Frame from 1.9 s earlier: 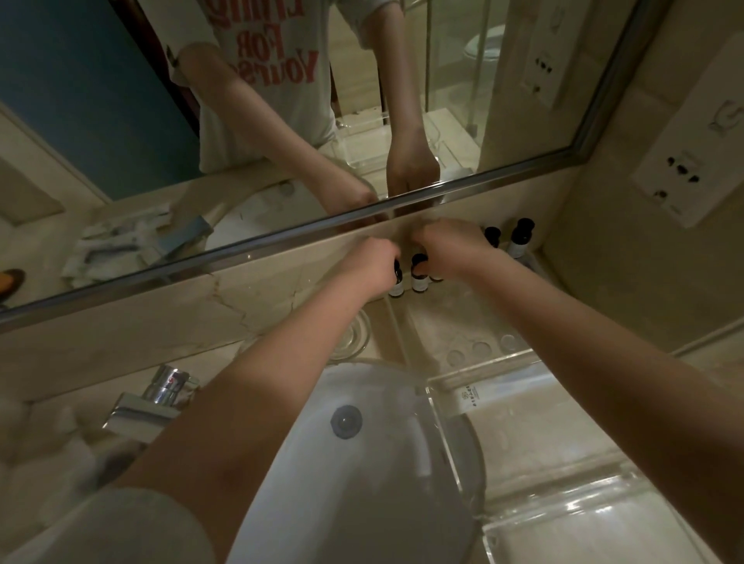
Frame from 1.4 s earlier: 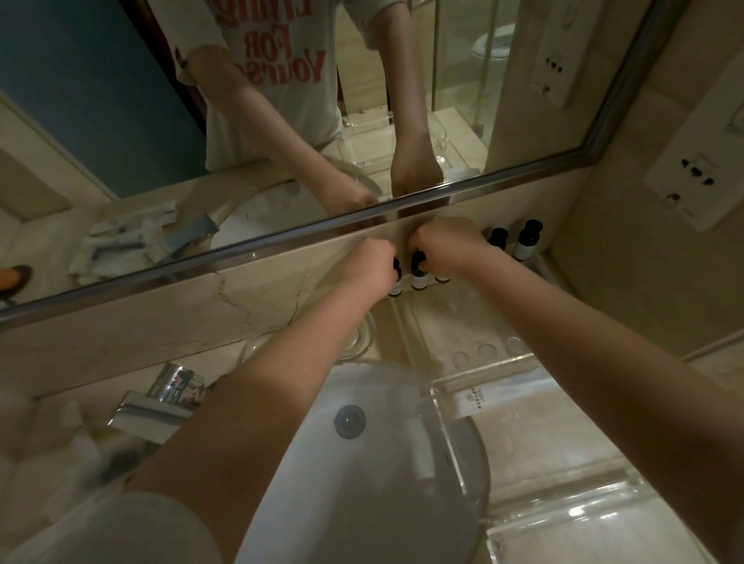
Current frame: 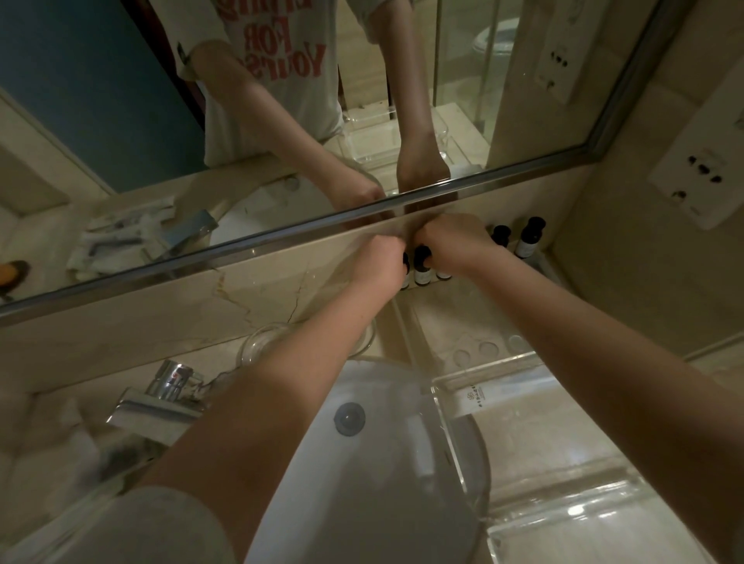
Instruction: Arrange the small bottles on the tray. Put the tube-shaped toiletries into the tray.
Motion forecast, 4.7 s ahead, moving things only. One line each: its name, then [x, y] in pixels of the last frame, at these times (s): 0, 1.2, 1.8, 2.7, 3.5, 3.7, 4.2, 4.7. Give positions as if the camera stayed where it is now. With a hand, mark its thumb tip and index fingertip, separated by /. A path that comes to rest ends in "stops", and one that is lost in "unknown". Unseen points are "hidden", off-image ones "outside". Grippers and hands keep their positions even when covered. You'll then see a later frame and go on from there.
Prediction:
frosted razor packet with small tube: hidden outside outside [44, 560] [216, 494] [321, 446] [482, 309] [482, 311]
frosted razor packet with small tube: hidden outside outside outside outside outside [378, 444] [390, 387]
left hand: [400, 259]/[397, 259] [281, 409]/[263, 385] outside outside outside [187, 513]/[178, 532] [371, 372]/[360, 387] [378, 348]/[365, 363]
right hand: [421, 250]/[418, 252] [334, 404]/[340, 360] outside/[142, 559] outside [171, 551]/[188, 516] [299, 497]/[306, 474] [505, 343]/[488, 319] [480, 345]/[476, 314]

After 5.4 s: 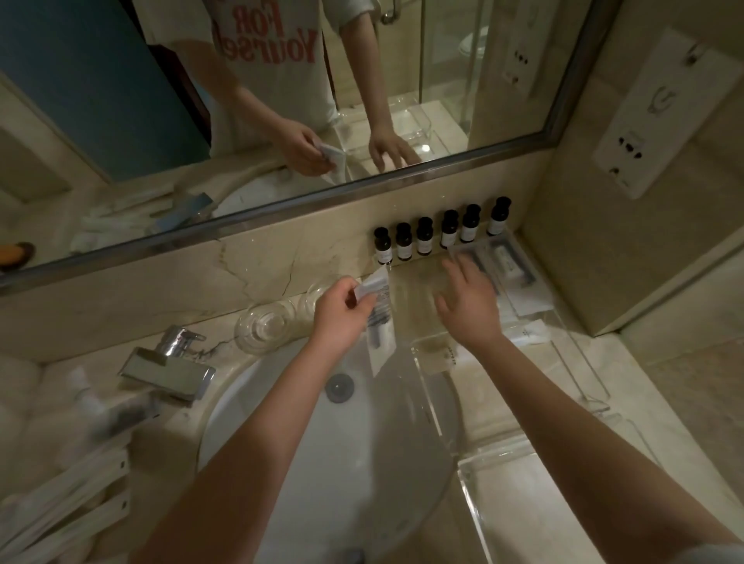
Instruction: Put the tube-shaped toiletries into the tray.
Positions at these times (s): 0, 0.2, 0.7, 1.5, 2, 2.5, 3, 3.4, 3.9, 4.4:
frosted razor packet with small tube: [378, 317] [388, 299] [391, 294] [437, 295] [443, 291] stops
left hand: [373, 292]/[363, 302] [372, 281]/[366, 281] [376, 269]/[371, 278] [428, 268]/[410, 252] [457, 332]/[432, 280] [464, 325]/[434, 278] [378, 238]/[370, 232] [383, 235]/[378, 236] [384, 232]/[377, 234] [380, 232]/[371, 230]
right hand: [437, 291]/[446, 258] [392, 331]/[389, 305] [425, 312]/[409, 293] [484, 293]/[487, 272] [480, 296]/[478, 267] [484, 301]/[483, 289] [400, 232]/[402, 224] stops

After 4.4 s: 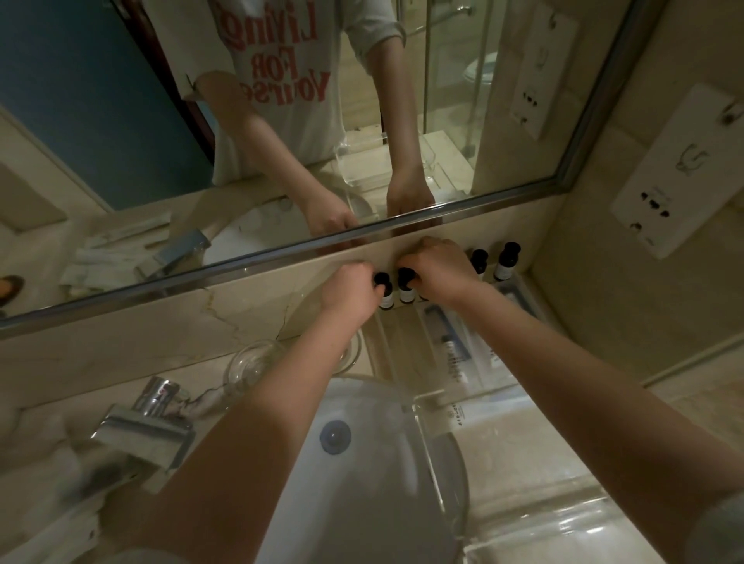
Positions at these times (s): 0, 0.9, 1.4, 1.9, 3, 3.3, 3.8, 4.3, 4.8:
frosted razor packet with small tube: [93, 483] [93, 483] [93, 483] [83, 478] outside outside outside [82, 497] [337, 393]
long white toiletry packet: hidden outside outside outside outside outside outside [154, 467] [407, 387]
left hand: [380, 280]/[370, 276] [174, 492]/[167, 471] outside outside outside outside outside [56, 557]/[64, 550] [332, 433]/[334, 424]
right hand: [406, 278]/[405, 274] [227, 482]/[230, 433] [55, 560]/[51, 512] [84, 490]/[84, 476] outside outside/[24, 530] outside/[15, 532] [177, 509]/[204, 483] [417, 433]/[436, 413]

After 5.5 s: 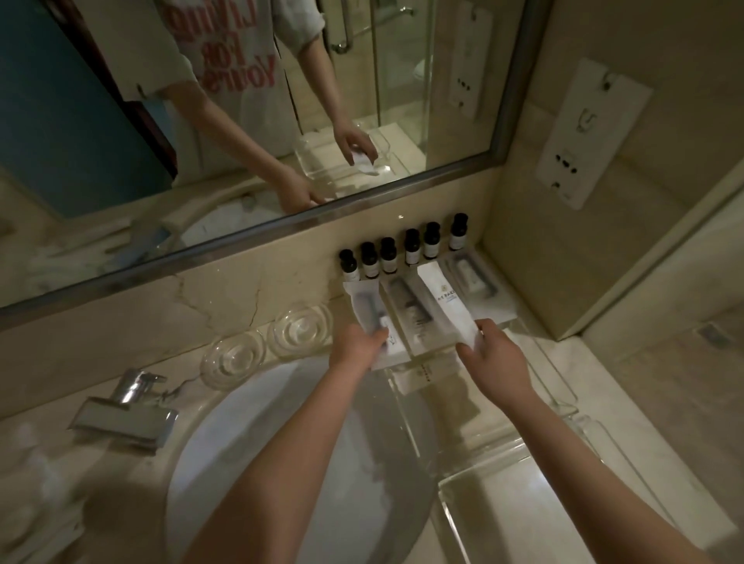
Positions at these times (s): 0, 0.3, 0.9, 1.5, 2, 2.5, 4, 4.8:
long white toiletry packet: [451, 305] [449, 303] [457, 306] [450, 345] [456, 395] [462, 396] [467, 386] [467, 386]
left hand: [386, 326]/[376, 345] [391, 338]/[354, 319] [386, 350]/[381, 310] [381, 347]/[370, 316] [422, 417]/[424, 388] [425, 454]/[431, 417] outside outside
right hand: [460, 343]/[471, 325] [458, 339]/[469, 319] [466, 343]/[477, 324] [467, 369]/[469, 345] [478, 387]/[461, 370] [492, 402]/[485, 390] outside outside/[28, 543]

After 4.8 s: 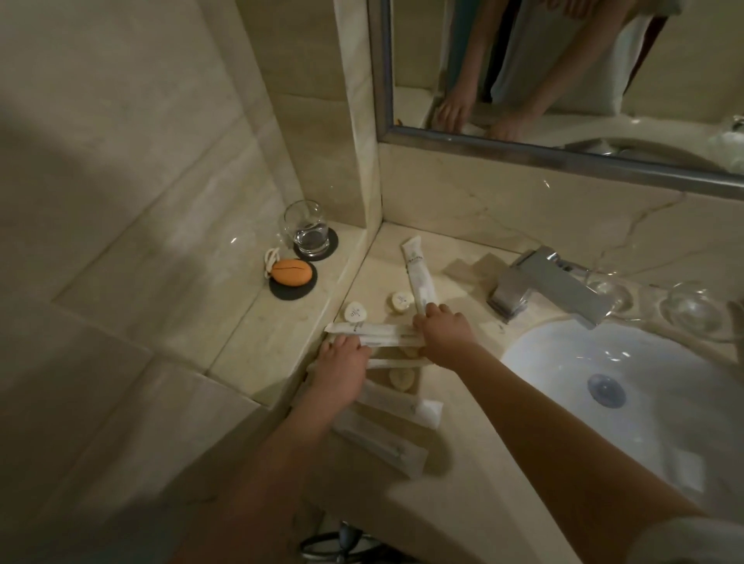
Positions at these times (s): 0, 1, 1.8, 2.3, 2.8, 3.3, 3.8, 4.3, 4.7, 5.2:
long white toiletry packet: [381, 333] [416, 287] outside outside outside outside outside stops
long white toiletry packet: [378, 363] [400, 339] [683, 386] outside outside outside outside outside outside outside
left hand: [361, 357]/[367, 349] [383, 360]/[378, 360] [675, 408]/[661, 415] outside outside outside outside outside outside outside
right hand: [421, 345]/[419, 321] [462, 308]/[469, 315] outside outside outside outside outside outside outside outside

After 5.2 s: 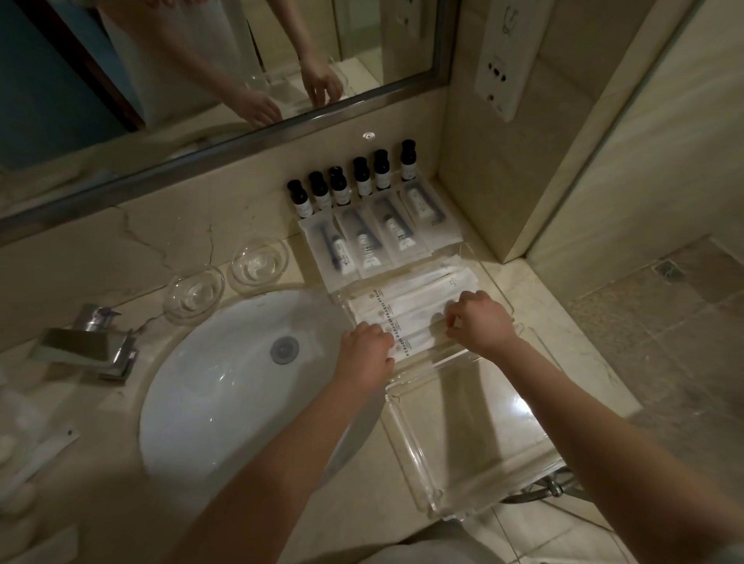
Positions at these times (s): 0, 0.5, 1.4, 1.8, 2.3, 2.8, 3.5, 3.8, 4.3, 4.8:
long frosted white packet with logo: [22, 563] [22, 563] [22, 563] [22, 563] outside [3, 552] [232, 365] [369, 343] [456, 391] [460, 379]
long frosted white packet with logo: outside outside outside outside outside outside [164, 463] [286, 407] [349, 397] [351, 398]
left hand: [391, 353]/[390, 340] [389, 355]/[384, 324] [107, 482]/[100, 454] outside outside outside [165, 437]/[164, 435] [280, 386]/[279, 386] [343, 377]/[339, 371] [347, 375]/[342, 371]
right hand: [450, 327]/[450, 320] [424, 330]/[420, 301] [170, 460]/[161, 417] outside/[21, 534] outside/[19, 562] outside [245, 403]/[251, 419] [395, 372]/[404, 392] [492, 394]/[483, 381] [476, 384]/[469, 371]

